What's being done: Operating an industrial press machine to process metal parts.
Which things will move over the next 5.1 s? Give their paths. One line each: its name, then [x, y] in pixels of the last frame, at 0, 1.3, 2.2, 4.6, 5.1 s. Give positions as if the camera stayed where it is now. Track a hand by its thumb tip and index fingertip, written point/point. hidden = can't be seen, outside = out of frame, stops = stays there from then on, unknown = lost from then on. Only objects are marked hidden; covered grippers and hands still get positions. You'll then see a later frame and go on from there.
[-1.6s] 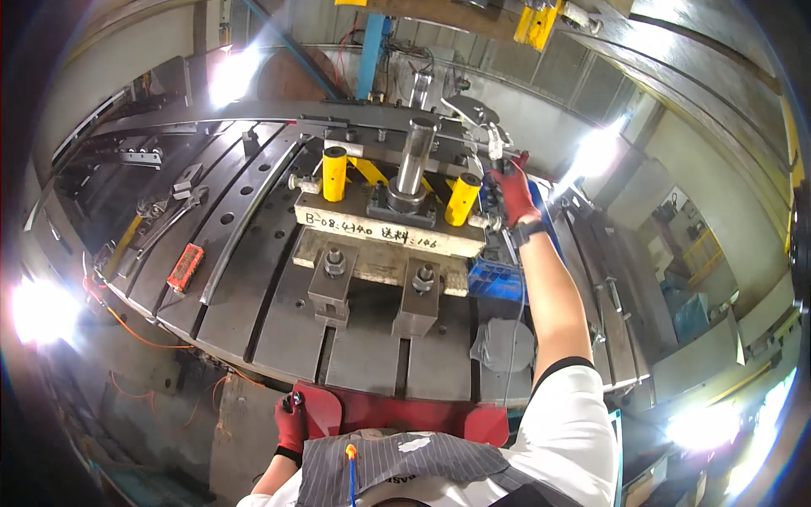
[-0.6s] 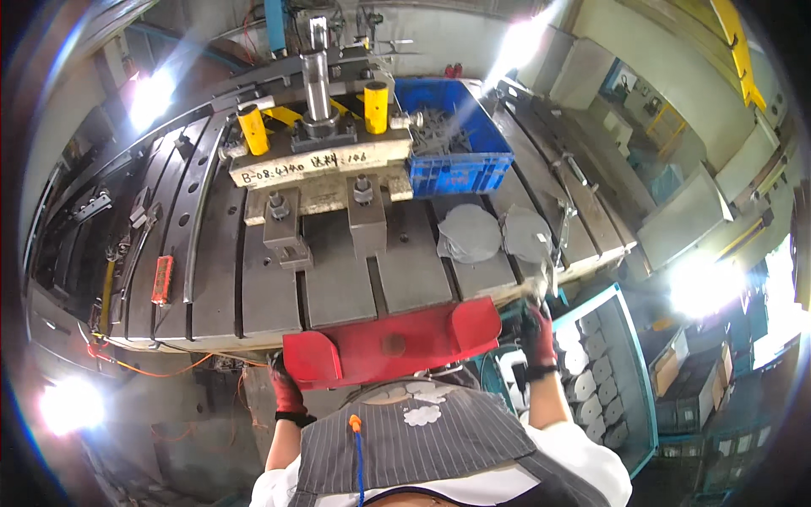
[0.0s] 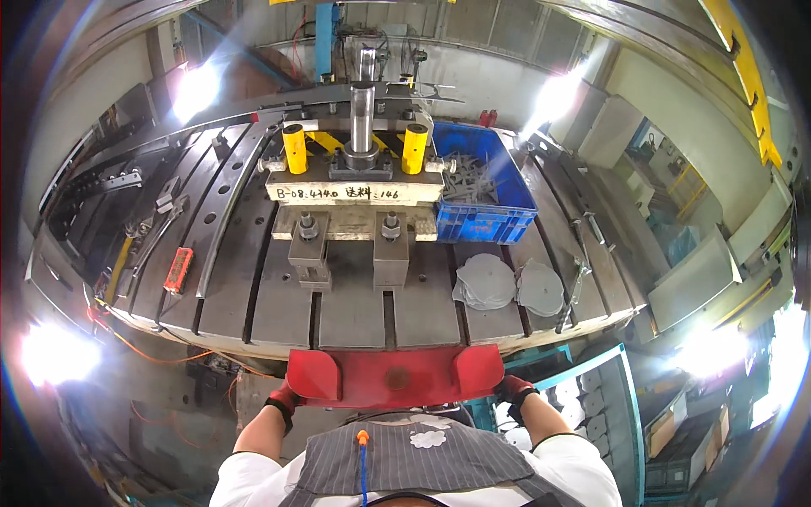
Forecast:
metal gripping tongs: hidden [532, 374] [437, 98] hidden hidden
right hand: [492, 390]/[493, 391] [516, 385]/[513, 384] [434, 124]/[445, 111] [487, 384]/[483, 381] [480, 386]/[478, 382]

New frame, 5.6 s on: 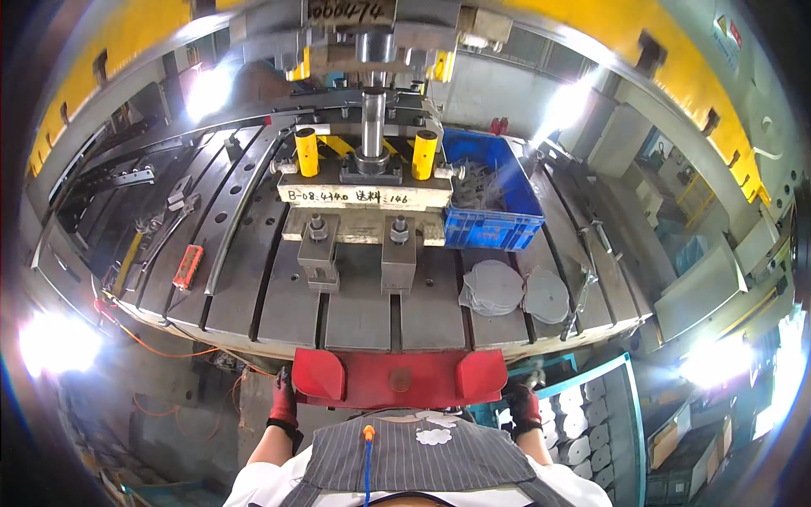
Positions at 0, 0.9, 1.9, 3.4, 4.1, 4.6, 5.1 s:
metal gripping tongs: [533, 379] [445, 106] [530, 293] hidden hidden [559, 380] [488, 164]
flat stamped metal disc: hidden hidden [499, 257] [496, 288] stops
left hand: [289, 374]/[290, 369] [304, 368]/[301, 367] [302, 360]/[305, 361] [308, 390]/[314, 383] [316, 384]/[317, 373] [287, 368]/[289, 361] [299, 366]/[300, 363]
right hand: [517, 389]/[515, 385] [442, 129]/[456, 116] [528, 329]/[536, 316] [498, 395]/[496, 393] [494, 395]/[495, 393] [546, 388]/[543, 387] [487, 194]/[488, 181]

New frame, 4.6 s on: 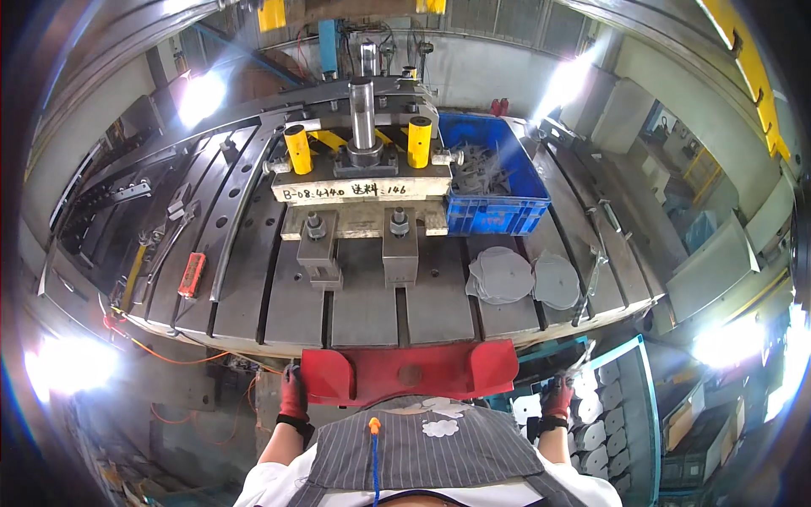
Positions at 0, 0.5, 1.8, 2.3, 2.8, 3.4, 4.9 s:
metal gripping tongs: [573, 368] [487, 146] [543, 257] [561, 308] [523, 363] [507, 356] [530, 231]
flat stamped metal disc: hidden hidden [504, 204] [504, 274] stops
left hand: [296, 369]/[298, 361] [308, 365]/[309, 363] [309, 359]/[312, 364] [307, 363]/[308, 357] [322, 376]/[325, 369] [321, 369]/[323, 364] [308, 359]/[310, 365]
right hand: [560, 376]/[556, 375] [489, 178]/[489, 165] [542, 291]/[549, 275] [569, 321]/[556, 321] [508, 376]/[508, 375] [493, 379]/[496, 376] [520, 262]/[527, 248]

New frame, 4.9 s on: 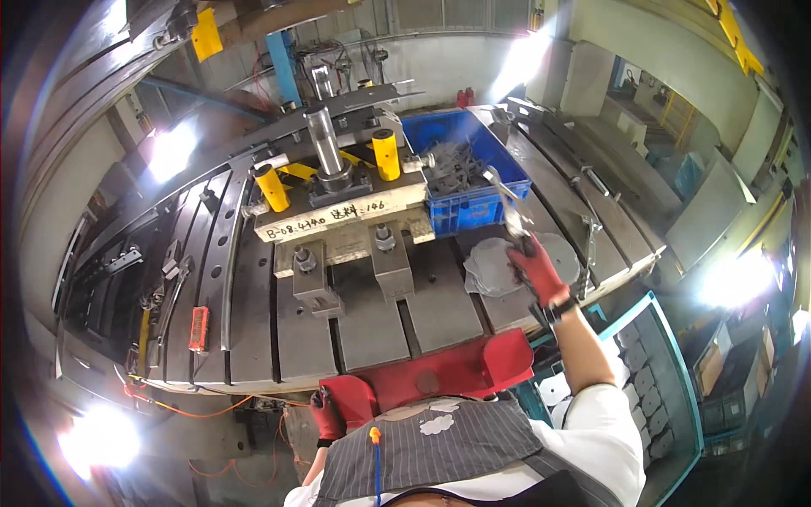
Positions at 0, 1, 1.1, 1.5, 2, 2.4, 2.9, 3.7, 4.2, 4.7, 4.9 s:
metal gripping tongs: [512, 218] [416, 101] [436, 120] [532, 283] [579, 295] [539, 349] hidden hidden [561, 366] [572, 274] [575, 261]
flat stamped metal disc: hidden [385, 71] [396, 90] [493, 245] [498, 265] stops
left hand: [325, 391]/[328, 396] [327, 393]/[327, 393] [327, 396]/[329, 396] [326, 394]/[329, 393] [322, 401]/[322, 393] [339, 416]/[345, 406] [338, 418]/[341, 403] [342, 415]/[344, 403] [287, 399]/[283, 392] [411, 337]/[409, 314] [377, 358]/[376, 340]
right hand: [509, 252]/[513, 235] [424, 131]/[434, 110] [447, 154]/[454, 131] [537, 314]/[544, 292] [595, 322]/[586, 317] [539, 366]/[543, 369] [524, 366]/[526, 365] [523, 368]/[524, 366] [555, 379]/[551, 381] [555, 294]/[549, 290] [551, 270]/[547, 268]

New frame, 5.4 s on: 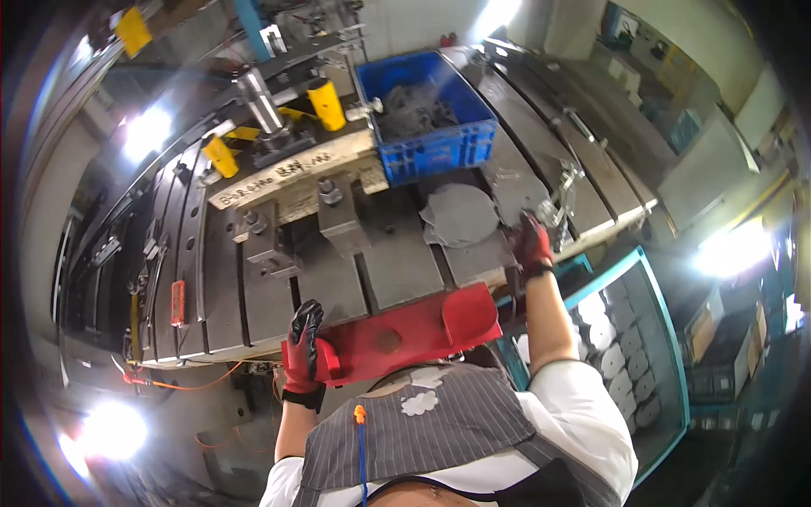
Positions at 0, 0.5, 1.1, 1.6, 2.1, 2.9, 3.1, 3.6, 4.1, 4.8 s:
metal gripping tongs: [549, 210] [450, 108] [344, 45] [365, 25] [509, 189] [526, 308] hidden hidden hidden [566, 311]
flat stamped metal disc: hidden hidden hidden [343, 7] [457, 151] [465, 210] stops
left hand: [307, 327]/[305, 310] [299, 350]/[291, 345] [302, 353]/[292, 345] [301, 355]/[291, 346] [301, 353]/[292, 345] [305, 373]/[309, 362] [320, 369]/[320, 358] [322, 367]/[317, 353] [323, 356]/[319, 344] [286, 361]/[282, 354]
right hand: [522, 225]/[524, 216] [446, 149]/[448, 131] [343, 64]/[354, 56] [365, 57]/[369, 45] [510, 224]/[510, 211] [523, 327]/[521, 329] [501, 324]/[502, 318] [507, 324]/[505, 318] [503, 319]/[502, 317] [550, 319]/[548, 318]

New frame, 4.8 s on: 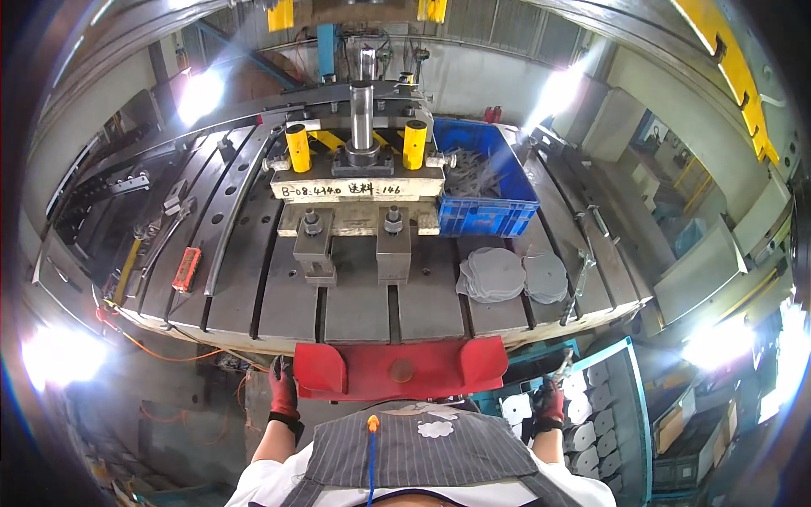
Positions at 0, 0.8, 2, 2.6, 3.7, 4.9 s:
metal gripping tongs: [559, 373] [447, 97] [500, 283] [567, 343] [512, 365] [500, 358]
flat stamped metal disc: hidden hidden [443, 228] [425, 309] [489, 273] [489, 273]
left hand: [286, 365]/[283, 357] [305, 358]/[293, 347] [344, 318]/[341, 296] [397, 327]/[400, 305] [290, 309]/[290, 288] [312, 362]/[313, 350]
right hand: [545, 378]/[542, 377] [438, 129]/[448, 115] [500, 325]/[506, 307] [550, 385]/[546, 380] [503, 379]/[498, 379] [477, 378]/[478, 373]

